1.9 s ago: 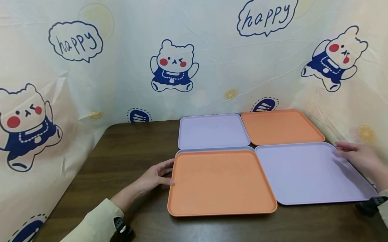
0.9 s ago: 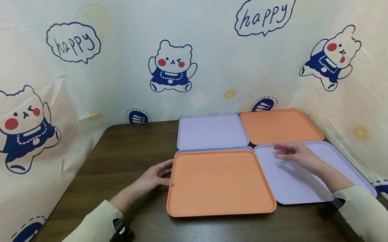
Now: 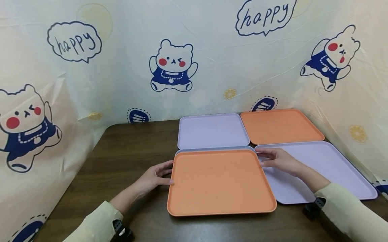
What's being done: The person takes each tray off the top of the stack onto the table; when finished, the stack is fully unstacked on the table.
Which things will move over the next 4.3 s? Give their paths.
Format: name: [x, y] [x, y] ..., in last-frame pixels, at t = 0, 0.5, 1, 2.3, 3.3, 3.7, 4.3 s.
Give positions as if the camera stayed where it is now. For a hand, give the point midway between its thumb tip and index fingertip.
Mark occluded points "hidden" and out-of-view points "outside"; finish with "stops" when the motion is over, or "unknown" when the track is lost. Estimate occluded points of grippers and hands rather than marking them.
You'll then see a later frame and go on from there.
orange tray: [219, 182] [219, 182] [219, 182] [218, 179] [215, 176] [212, 172] [204, 167]
left hand: [169, 171] [169, 172] [169, 175] [167, 170] [165, 171] [161, 169] [154, 165]

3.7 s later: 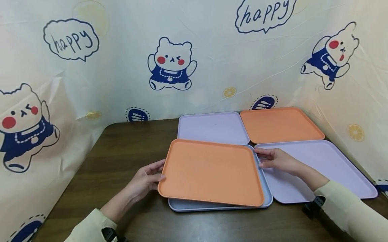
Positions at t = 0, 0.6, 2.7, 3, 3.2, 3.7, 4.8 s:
orange tray: [211, 171] [203, 166] [132, 142] [132, 142] [132, 142] [132, 141] [140, 139]
left hand: [160, 168] [153, 165] [88, 150] [88, 151] [87, 153] [90, 154] [94, 156]

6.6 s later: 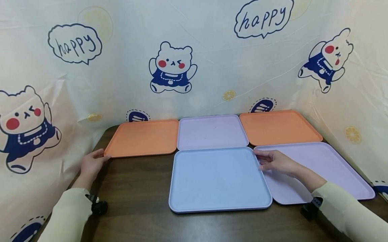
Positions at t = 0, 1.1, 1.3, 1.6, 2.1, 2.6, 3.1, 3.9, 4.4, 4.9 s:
pale blue tray: [218, 178] [218, 178] [218, 178] [218, 178] [218, 178] [218, 178] [218, 178] [217, 177] [214, 176] [204, 175]
left hand: [99, 152] [135, 152] [145, 155] [159, 163] [168, 169] [171, 171] [169, 171] [168, 167] [166, 164] [156, 162]

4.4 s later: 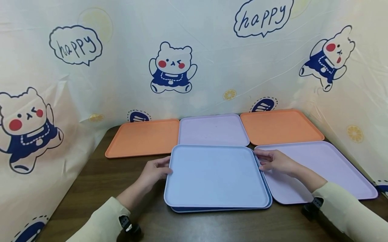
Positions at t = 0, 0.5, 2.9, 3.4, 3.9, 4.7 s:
pale blue tray: [215, 175] [205, 174] hidden hidden [126, 184] [127, 186]
left hand: [166, 163] [157, 162] unknown

